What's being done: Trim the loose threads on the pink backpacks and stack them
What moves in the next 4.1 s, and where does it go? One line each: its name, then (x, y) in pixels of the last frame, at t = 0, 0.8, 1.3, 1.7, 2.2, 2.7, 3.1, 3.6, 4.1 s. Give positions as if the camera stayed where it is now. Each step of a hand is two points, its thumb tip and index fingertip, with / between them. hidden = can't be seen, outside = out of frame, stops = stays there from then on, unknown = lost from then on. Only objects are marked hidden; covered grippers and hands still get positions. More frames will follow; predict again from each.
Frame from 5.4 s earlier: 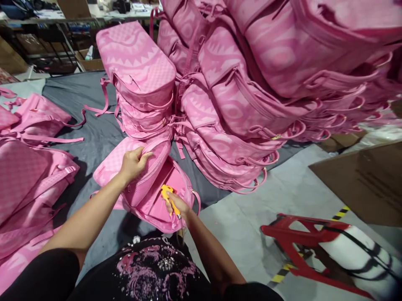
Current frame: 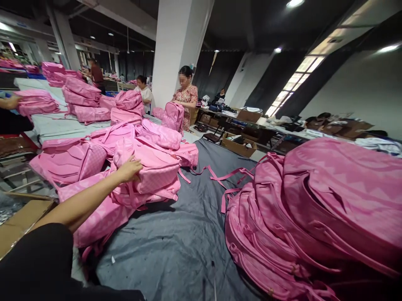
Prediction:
pink patterned backpack: (150, 167) outside (166, 286) (168, 279) (169, 276) (169, 285) (176, 281) (181, 276) (182, 273)
left hand: (138, 179)/(143, 172) (180, 262)/(170, 243) (134, 287)/(126, 260) (124, 267)/(130, 284) (141, 294)/(143, 267) outside outside outside (146, 286)/(150, 286)

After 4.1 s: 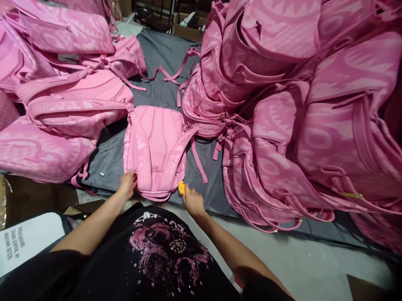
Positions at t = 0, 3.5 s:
yellow air blow gun: (182, 189) (190, 209)
left hand: (133, 169)/(137, 168) (158, 198)/(160, 177)
right hand: (185, 196)/(186, 186) (190, 214)/(188, 210)

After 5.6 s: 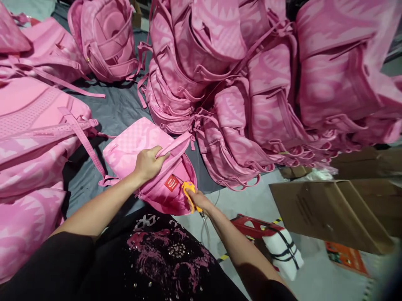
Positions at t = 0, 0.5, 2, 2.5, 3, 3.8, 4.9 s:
pink patterned backpack: (151, 166) (165, 157) (155, 158) (154, 160) (168, 172) (165, 161) (148, 149)
yellow air blow gun: (190, 192) (174, 183) hidden (187, 166) (187, 175) (171, 174) (199, 187)
left hand: (167, 154)/(159, 161) (171, 145)/(161, 151) (183, 201)/(184, 200) (174, 197)/(173, 198) (182, 187)/(179, 175) (154, 141)/(150, 147) (153, 139)/(152, 140)
right hand: (181, 188)/(183, 197) (174, 181)/(169, 190) unknown

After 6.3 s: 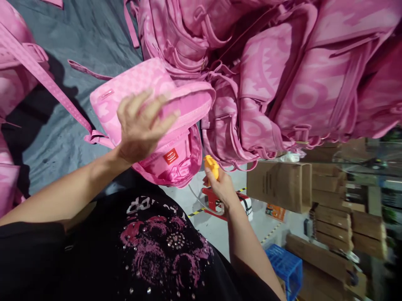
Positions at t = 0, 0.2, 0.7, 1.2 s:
pink patterned backpack: (153, 121) (158, 128) (160, 134) (166, 133)
yellow air blow gun: (212, 166) (214, 153) (219, 148) (213, 172)
left hand: (166, 125)/(174, 114) (189, 144)/(182, 118) (181, 155)/(181, 132) (168, 148)/(169, 121)
right hand: (204, 166)/(205, 165) (210, 158)/(215, 157) (218, 153)/(220, 152) (212, 173)/(212, 176)

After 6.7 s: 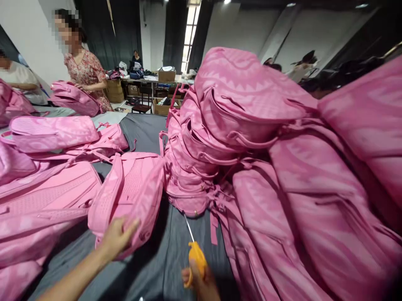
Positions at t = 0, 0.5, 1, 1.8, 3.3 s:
pink patterned backpack: (129, 201) outside outside (104, 293) (116, 281)
yellow air blow gun: (197, 259) (187, 291) (136, 283) (133, 285) hidden
left hand: (138, 223)/(131, 234) outside/(89, 298) outside outside/(88, 295) outside
right hand: (192, 257)/(186, 269) outside/(182, 288) (124, 278)/(135, 275) (122, 292)/(137, 281) unknown

